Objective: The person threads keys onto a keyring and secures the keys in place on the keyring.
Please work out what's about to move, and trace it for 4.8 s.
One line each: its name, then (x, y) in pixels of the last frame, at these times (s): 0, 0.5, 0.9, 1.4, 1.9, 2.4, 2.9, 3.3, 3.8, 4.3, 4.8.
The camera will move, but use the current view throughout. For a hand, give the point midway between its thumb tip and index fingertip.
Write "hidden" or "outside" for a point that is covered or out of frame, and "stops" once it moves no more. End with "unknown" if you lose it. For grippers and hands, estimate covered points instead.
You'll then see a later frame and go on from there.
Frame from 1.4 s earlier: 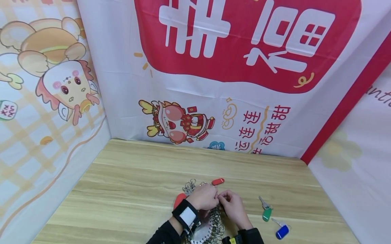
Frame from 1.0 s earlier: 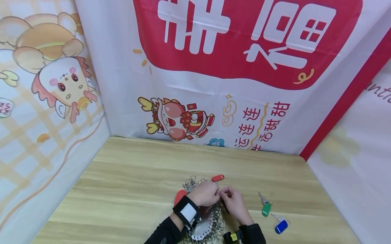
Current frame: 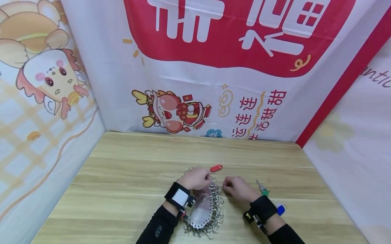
key with black tag: (225, 191) (227, 187) (229, 184) stops
key with green tag: (264, 190) (264, 190) (264, 190) (264, 190) (264, 190) (270, 195) (276, 186) (272, 184) (256, 189) (240, 192) (235, 195)
left hand: (205, 182) (196, 181) (196, 184) (208, 194) (219, 198) (219, 194) (221, 193) (222, 193) (218, 196) (218, 190) (218, 189)
right hand: (221, 187) (219, 185) (226, 177) (260, 187) (262, 190) (264, 190) (264, 181) (260, 176) (242, 178) (224, 186) (218, 194)

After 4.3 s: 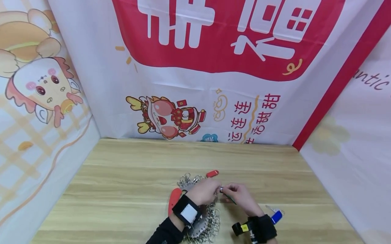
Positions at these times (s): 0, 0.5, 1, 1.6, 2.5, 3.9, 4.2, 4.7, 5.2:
key with green tag: (230, 198) (225, 203) stops
right hand: (219, 191) (213, 200) stops

